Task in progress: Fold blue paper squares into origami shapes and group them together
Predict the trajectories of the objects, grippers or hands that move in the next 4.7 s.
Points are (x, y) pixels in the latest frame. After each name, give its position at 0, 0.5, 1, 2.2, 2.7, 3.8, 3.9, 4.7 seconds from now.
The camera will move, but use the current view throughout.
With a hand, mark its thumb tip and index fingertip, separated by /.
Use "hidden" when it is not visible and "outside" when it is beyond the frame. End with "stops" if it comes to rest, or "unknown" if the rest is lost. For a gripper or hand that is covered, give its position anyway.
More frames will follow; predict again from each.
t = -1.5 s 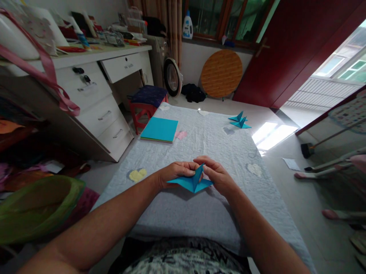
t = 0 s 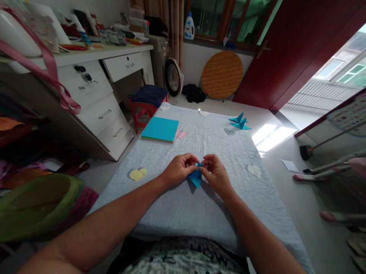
blue origami crane: (197, 175) (198, 167) (197, 164) (241, 143) (248, 128) (244, 130) stops
left hand: (201, 167)/(199, 164) (198, 163)/(197, 159) (198, 159)/(198, 160) (197, 162)/(196, 158) (197, 163)/(197, 160) (199, 164)/(198, 162) (199, 164)/(198, 162) (197, 165)/(194, 170)
right hand: (200, 168)/(202, 160) (201, 165)/(203, 169) (204, 165)/(206, 161) (245, 146)/(243, 148) (252, 134)/(250, 135) (248, 137)/(246, 137) (246, 138)/(243, 137) (181, 145)/(176, 141)

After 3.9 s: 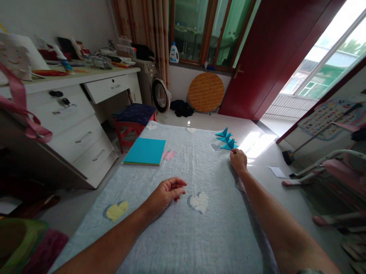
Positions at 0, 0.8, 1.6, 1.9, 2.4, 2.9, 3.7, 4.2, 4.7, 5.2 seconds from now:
blue paper square: (146, 151) (146, 151) (146, 151) (146, 151) (146, 151) (146, 151) (145, 151) (176, 171) (182, 188) (183, 190)
left hand: (187, 190)/(186, 186) (184, 191)/(182, 197) (177, 178)/(177, 185) (164, 163)/(164, 168) (152, 168)/(150, 160) unknown
right hand: (232, 153)/(230, 151) (168, 167)/(163, 163) (159, 165)/(159, 158) (160, 163)/(159, 160) (157, 165)/(158, 160) (161, 162)/(158, 162) (161, 161)/(157, 159) (187, 171)/(179, 173) (193, 200)/(188, 204) (198, 195)/(198, 198)

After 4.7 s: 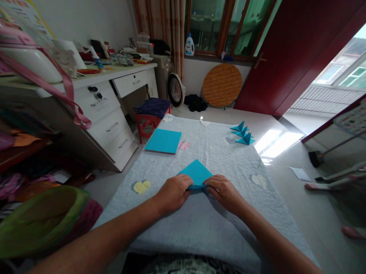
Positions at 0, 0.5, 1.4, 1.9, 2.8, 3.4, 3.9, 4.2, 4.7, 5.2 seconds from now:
left hand: (191, 190)/(193, 191) (192, 186)/(189, 189) (187, 179)/(189, 178) (186, 177)/(189, 175) (187, 183)/(192, 180) (184, 182)/(190, 178) stops
right hand: (207, 186)/(202, 190) (211, 183)/(211, 186) (210, 180)/(207, 180) (209, 180)/(206, 178) (213, 183)/(209, 185) (211, 182)/(208, 182) stops

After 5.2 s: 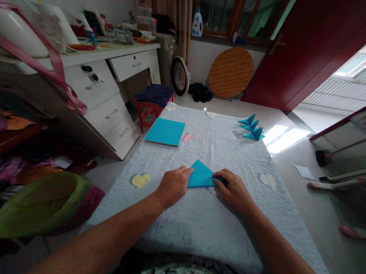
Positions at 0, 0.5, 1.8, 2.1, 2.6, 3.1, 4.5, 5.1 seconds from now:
left hand: (186, 176)/(193, 172) (186, 177)/(192, 172) (192, 188)/(196, 180) (177, 211)/(186, 189) (166, 206)/(174, 191) (166, 203)/(172, 190) (168, 203)/(173, 192) (184, 190)/(184, 180)
right hand: (216, 180)/(212, 179) (216, 179)/(212, 178) (203, 195)/(193, 185) (197, 201)/(187, 185) (207, 209)/(204, 189) (235, 204)/(231, 186) (232, 203)/(227, 187) (213, 186)/(211, 168)

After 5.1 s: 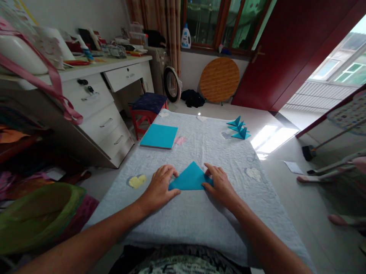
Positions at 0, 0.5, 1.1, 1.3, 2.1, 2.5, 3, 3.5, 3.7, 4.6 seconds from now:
blue paper square: (192, 178) (193, 172) (195, 173) (192, 173) stops
left hand: (178, 188)/(178, 179) (176, 183)/(182, 187) (184, 182)/(184, 185) (186, 182)/(185, 185) (184, 174)/(186, 167) (181, 175)/(190, 168) (183, 171)/(189, 166) stops
right hand: (205, 182)/(201, 166) (214, 177)/(205, 178) (210, 182)/(203, 174) (210, 183)/(203, 173) (206, 172)/(205, 172) (204, 172)/(200, 173) stops

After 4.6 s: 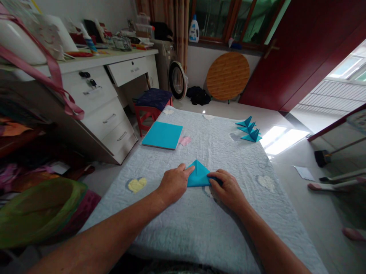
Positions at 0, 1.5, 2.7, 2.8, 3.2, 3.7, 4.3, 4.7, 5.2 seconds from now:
left hand: (185, 175)/(193, 167) (188, 173)/(196, 164) (189, 172)/(196, 164) (188, 172)/(196, 164) (178, 175)/(186, 158) (181, 198)/(188, 185) (163, 202)/(167, 190) (185, 203)/(191, 188) (183, 202)/(190, 190)
right hand: (211, 180)/(206, 178) (211, 180)/(205, 177) (200, 191)/(192, 182) (196, 194)/(192, 182) (196, 195)/(192, 181) (192, 203)/(188, 185) (192, 205)/(187, 186) (191, 207)/(188, 186) (219, 204)/(213, 186)

